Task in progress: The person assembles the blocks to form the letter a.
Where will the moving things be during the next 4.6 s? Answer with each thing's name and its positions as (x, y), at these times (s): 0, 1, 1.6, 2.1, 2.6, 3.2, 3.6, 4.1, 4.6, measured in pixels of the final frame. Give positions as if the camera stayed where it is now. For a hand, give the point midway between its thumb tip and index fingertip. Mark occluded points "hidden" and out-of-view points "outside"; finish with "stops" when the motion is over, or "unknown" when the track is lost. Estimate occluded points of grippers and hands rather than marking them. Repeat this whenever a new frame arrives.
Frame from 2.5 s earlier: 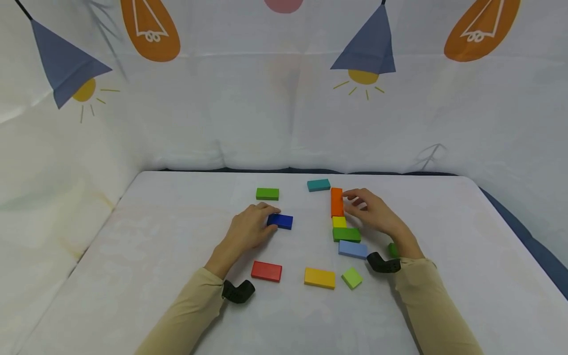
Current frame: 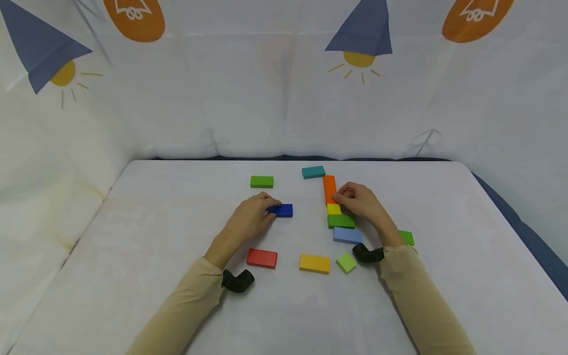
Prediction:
dark blue block: (280, 210) (286, 212) (288, 212) (289, 212) (289, 212) (290, 212) (296, 209) (303, 209) (308, 209)
left hand: (278, 212) (284, 215) (287, 216) (293, 217) (293, 215) (294, 213) (300, 211) (307, 207) (311, 211)

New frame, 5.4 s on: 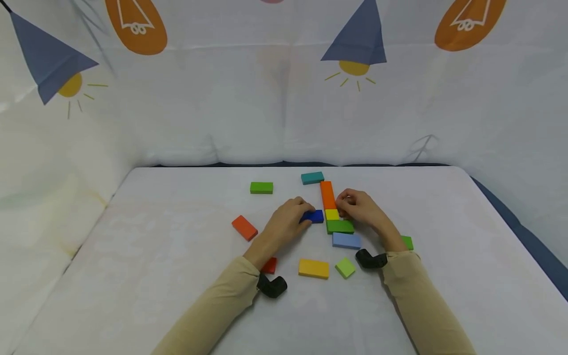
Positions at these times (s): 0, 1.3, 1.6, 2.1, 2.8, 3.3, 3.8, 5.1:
left hand: (314, 219) (317, 218) (317, 217) (319, 216) (311, 197) (311, 180) stops

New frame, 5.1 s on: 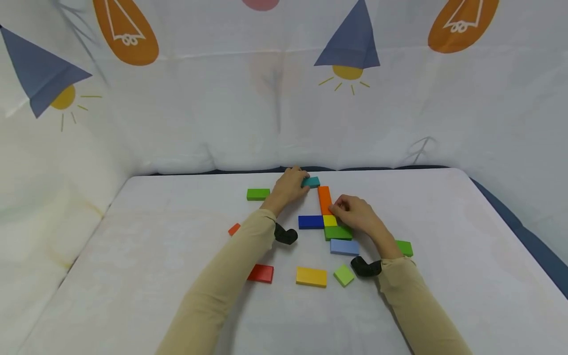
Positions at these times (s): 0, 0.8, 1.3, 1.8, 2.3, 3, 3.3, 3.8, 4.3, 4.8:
teal block: (310, 182) (304, 187) (303, 188) (304, 191) (303, 193) (305, 192) stops

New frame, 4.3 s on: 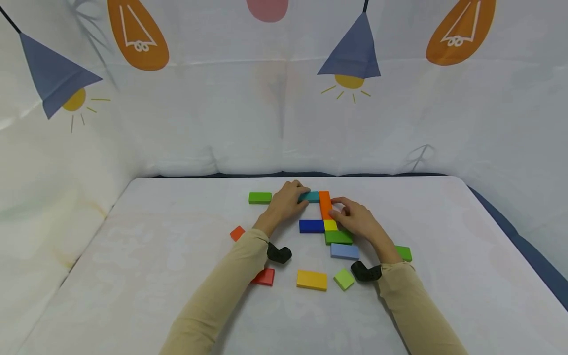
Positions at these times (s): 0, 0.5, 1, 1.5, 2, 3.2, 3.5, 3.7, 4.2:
left hand: (311, 197) (311, 197) (312, 197) (312, 196) (276, 191) (263, 198) stops

